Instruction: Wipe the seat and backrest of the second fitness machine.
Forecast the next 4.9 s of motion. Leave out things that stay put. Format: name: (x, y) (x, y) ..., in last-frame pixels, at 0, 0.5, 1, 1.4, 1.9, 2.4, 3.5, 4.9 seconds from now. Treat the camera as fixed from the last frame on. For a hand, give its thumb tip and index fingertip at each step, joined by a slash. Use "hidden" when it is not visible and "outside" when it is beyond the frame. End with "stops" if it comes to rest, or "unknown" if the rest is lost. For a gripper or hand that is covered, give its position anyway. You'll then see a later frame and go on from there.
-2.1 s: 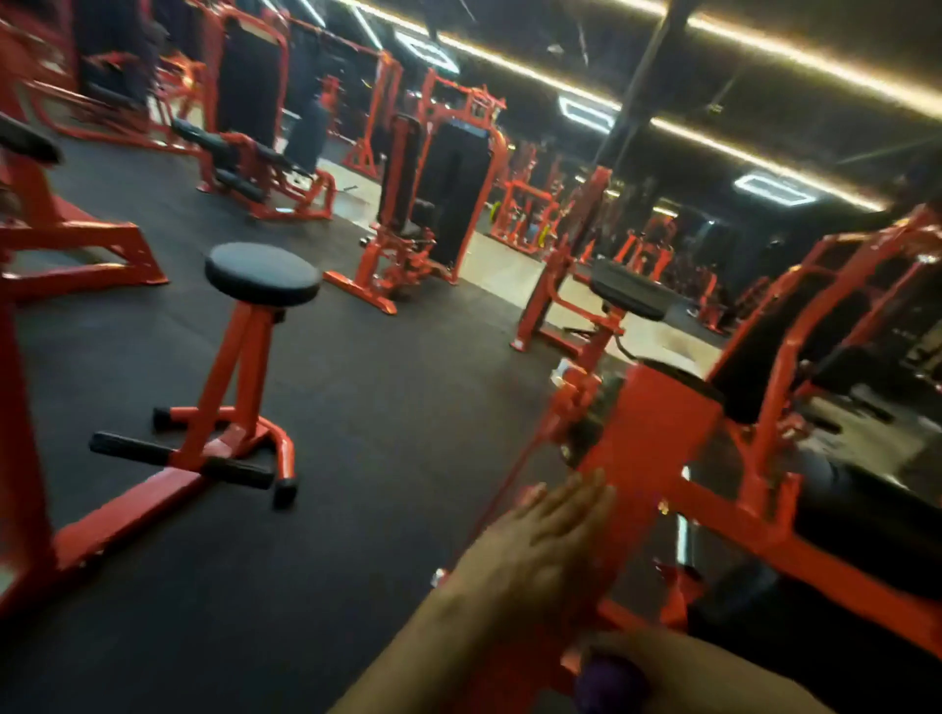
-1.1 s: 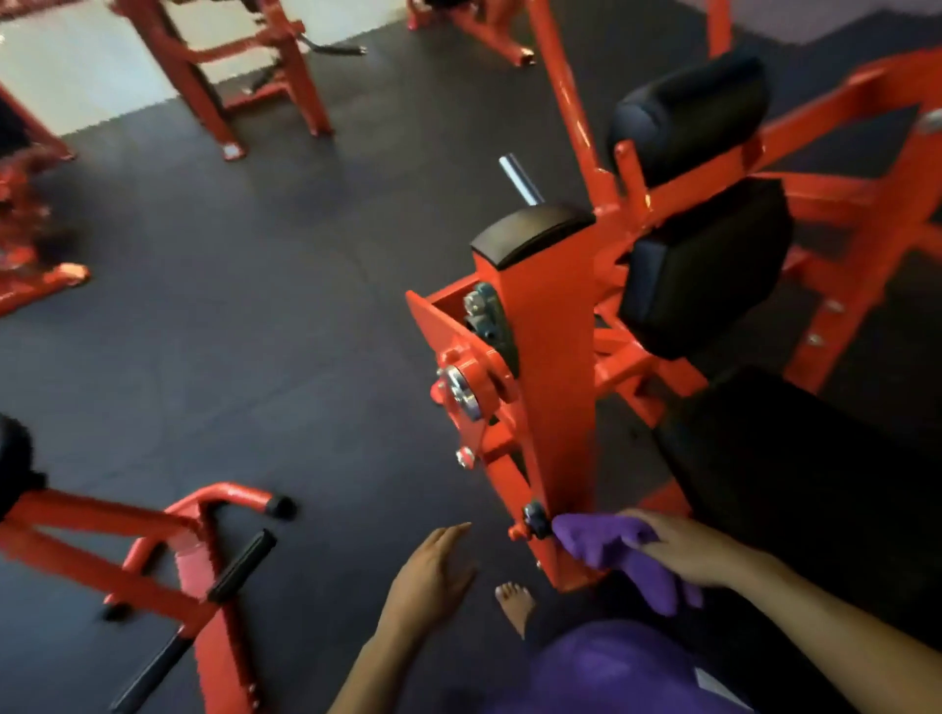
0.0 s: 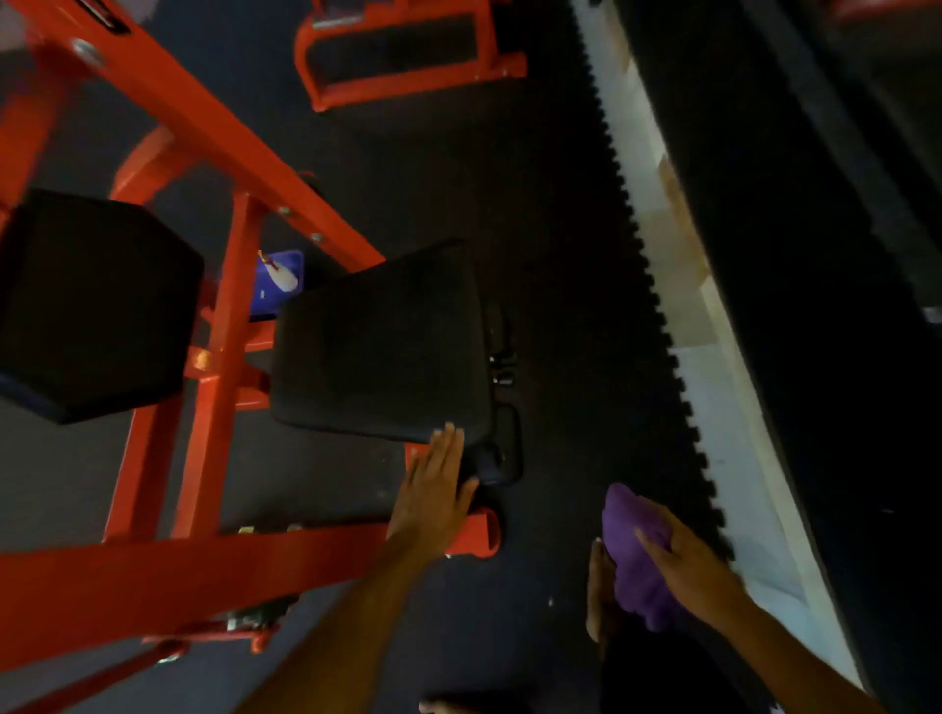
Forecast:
purple cleaning cloth: (634, 555) (525, 422) (509, 456) (496, 419) (494, 462) (517, 450) (506, 454) (497, 446)
left hand: (471, 484)/(455, 438) (484, 382)/(468, 346) (486, 384)/(467, 352) stops
right hand: (638, 536)/(636, 504) (524, 432)/(519, 406) (517, 493)/(508, 469) (506, 445)/(495, 412) (502, 477)/(481, 444) (532, 468)/(505, 436) (516, 477)/(503, 449) (502, 474)/(491, 442)

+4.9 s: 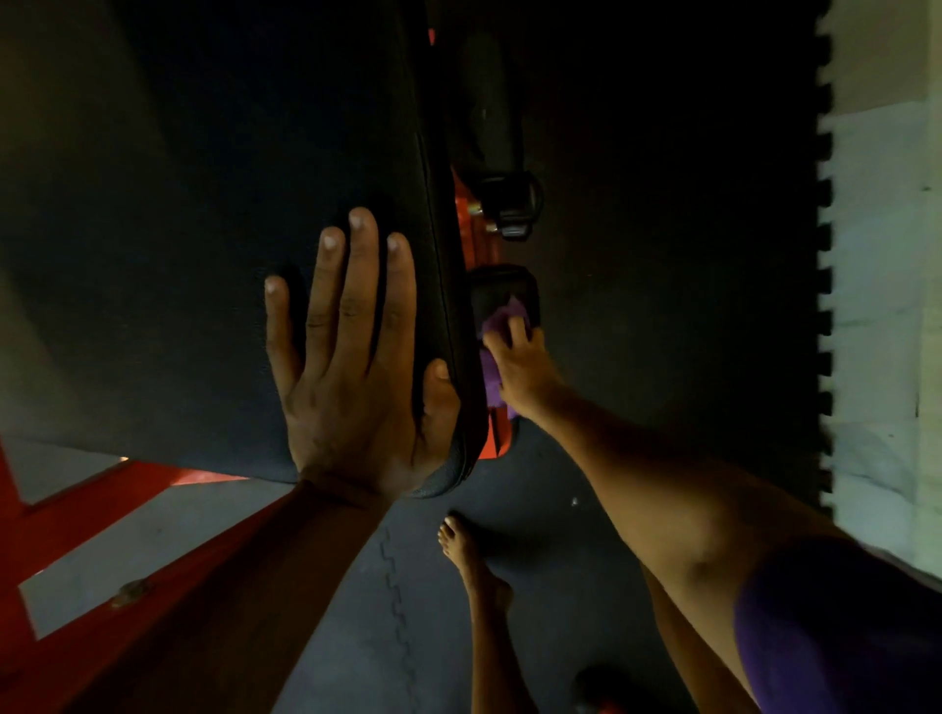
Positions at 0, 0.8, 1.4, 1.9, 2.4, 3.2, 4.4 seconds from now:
purple cleaning cloth: (500, 350) (502, 389) (513, 329) (497, 389) (532, 395) (481, 156) (495, 47)
left hand: (432, 344)/(379, 237) (426, 341)/(378, 236) (429, 344)/(376, 236) (426, 347)/(374, 240) (429, 340)/(386, 238) outside outside
right hand: (511, 398)/(490, 343) (519, 407)/(491, 371) (552, 339)/(511, 324) (497, 382)/(478, 367) (550, 413)/(516, 373) (499, 148)/(451, 132) (498, 33)/(524, 36)

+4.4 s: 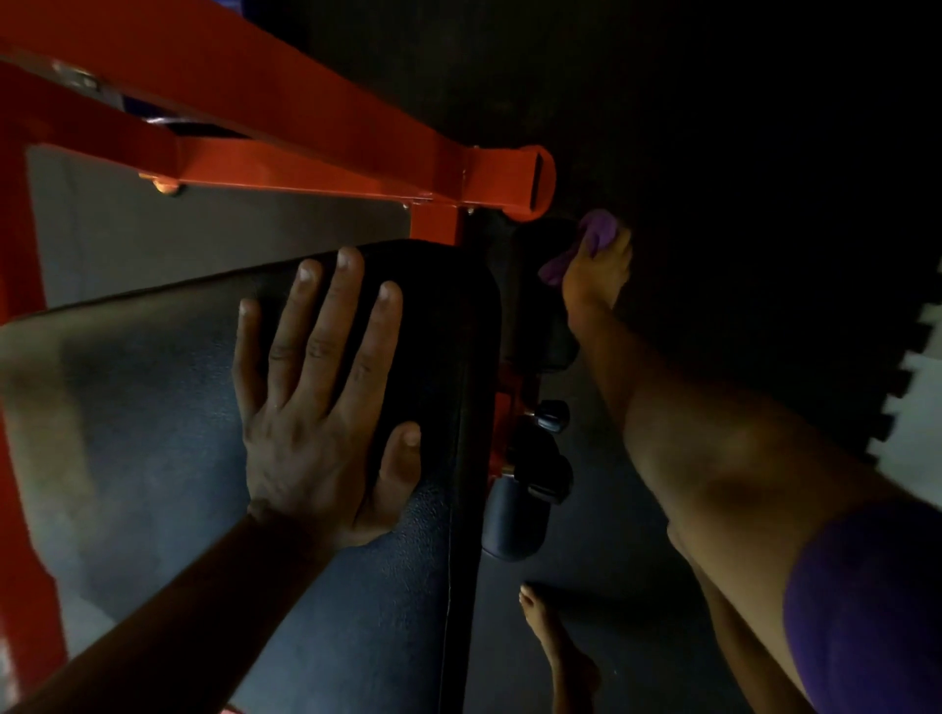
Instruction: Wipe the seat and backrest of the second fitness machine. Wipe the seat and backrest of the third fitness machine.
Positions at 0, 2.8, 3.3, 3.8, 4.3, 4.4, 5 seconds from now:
purple cleaning cloth: (583, 243) (621, 350) (852, 662) outside outside outside outside
left hand: (415, 400)/(377, 278) (400, 391)/(349, 283) (474, 523)/(399, 378) outside outside outside outside
right hand: (588, 240)/(616, 236) (635, 319)/(624, 337) (859, 613)/(812, 558) unknown

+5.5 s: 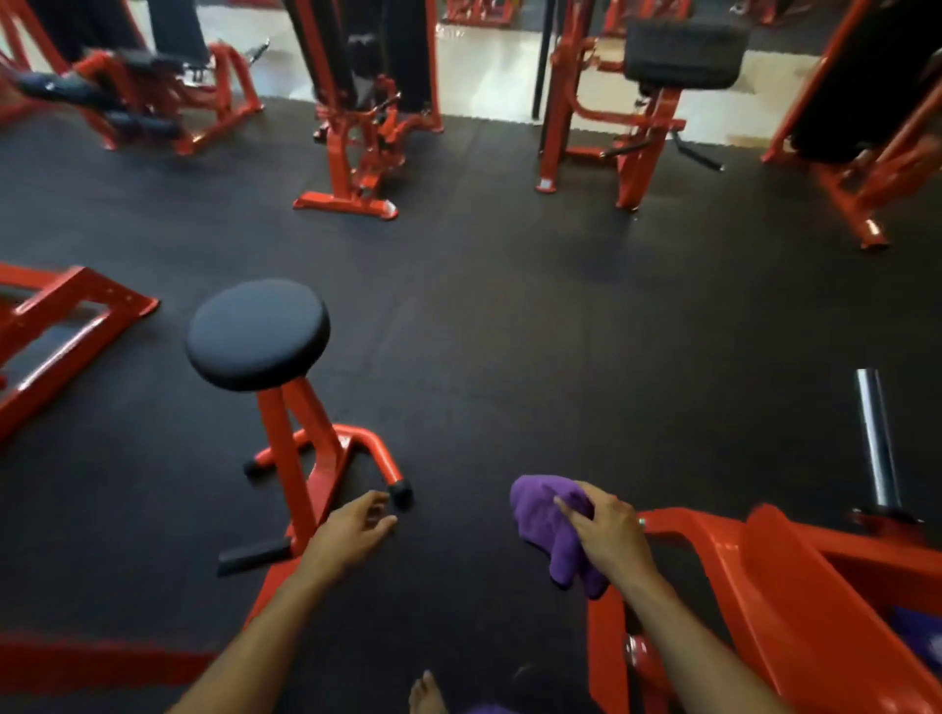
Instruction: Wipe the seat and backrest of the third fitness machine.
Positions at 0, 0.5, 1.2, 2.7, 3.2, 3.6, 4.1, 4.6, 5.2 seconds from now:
purple cleaning cloth: (555, 526) (587, 340) (516, 180) (443, 62) (429, 43) (388, 12) outside outside outside
left hand: (389, 530)/(386, 510) (473, 330)/(469, 325) (428, 209)/(422, 208) (391, 77)/(385, 76) (381, 53)/(372, 52) outside outside stops
right hand: (558, 504)/(558, 501) (593, 316)/(594, 319) (518, 167)/(520, 168) (443, 55)/(442, 56) (427, 40)/(426, 38) (386, 8)/(385, 7) outside outside outside

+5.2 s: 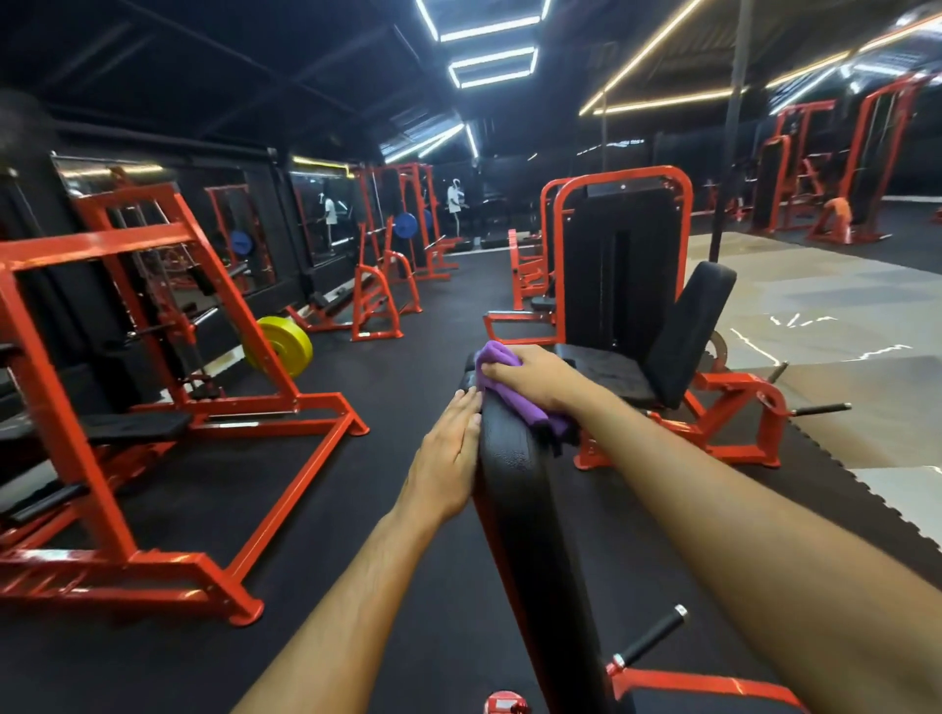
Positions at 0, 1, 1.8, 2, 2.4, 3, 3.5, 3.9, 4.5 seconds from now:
purple cleaning cloth: (512, 387) (542, 511) (553, 549) (583, 655) (559, 565) (559, 684) outside outside outside
left hand: (473, 415)/(478, 388) (494, 427)/(511, 396) (489, 428)/(511, 399) (491, 429)/(511, 398) (497, 432)/(517, 403) (538, 542)/(558, 495) (547, 566)/(554, 517) (544, 561)/(547, 513) (573, 625)/(588, 581)
right hand: (485, 367)/(488, 379) (515, 523)/(516, 489) (523, 566)/(524, 524) (571, 678)/(549, 622) (536, 587)/(528, 539) (565, 668)/(590, 642) outside/(592, 678) outside/(592, 698) outside

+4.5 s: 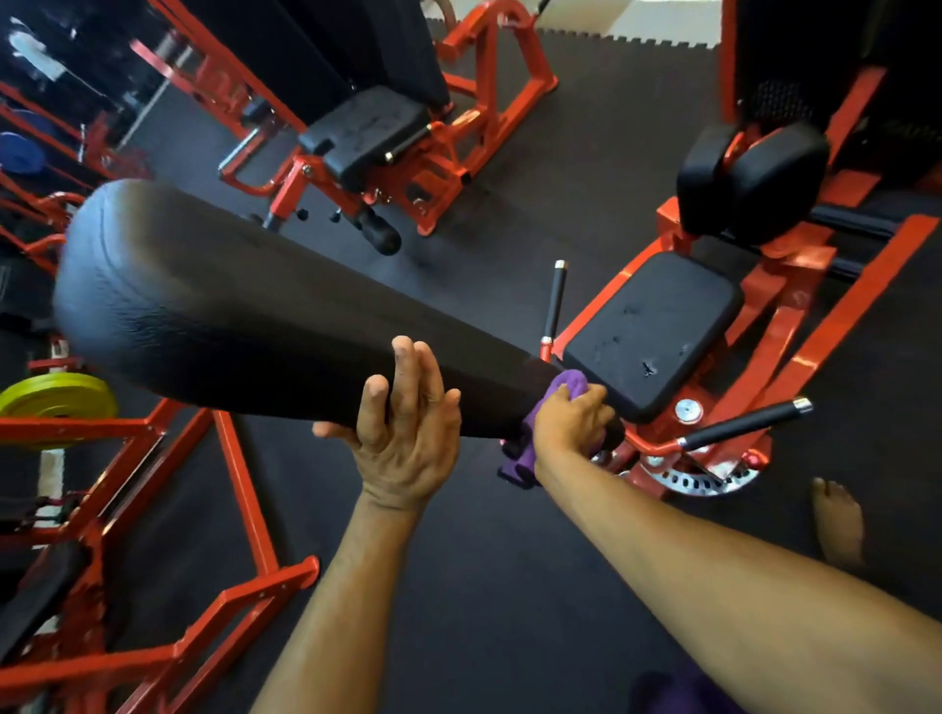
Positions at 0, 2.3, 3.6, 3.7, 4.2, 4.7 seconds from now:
purple cleaning cloth: (548, 421) (634, 453) (611, 435) (531, 377) (189, 316) (345, 291)
left hand: (449, 388)/(421, 341) (481, 394)/(436, 364) (176, 402)/(69, 351) (106, 345)/(22, 283) (78, 267)/(44, 213) (71, 256)/(47, 220)
right hand: (567, 390)/(581, 396) (633, 427)/(634, 427) (592, 372)/(568, 345) (533, 343)/(494, 303) (137, 307)/(68, 263) (318, 282)/(274, 262)

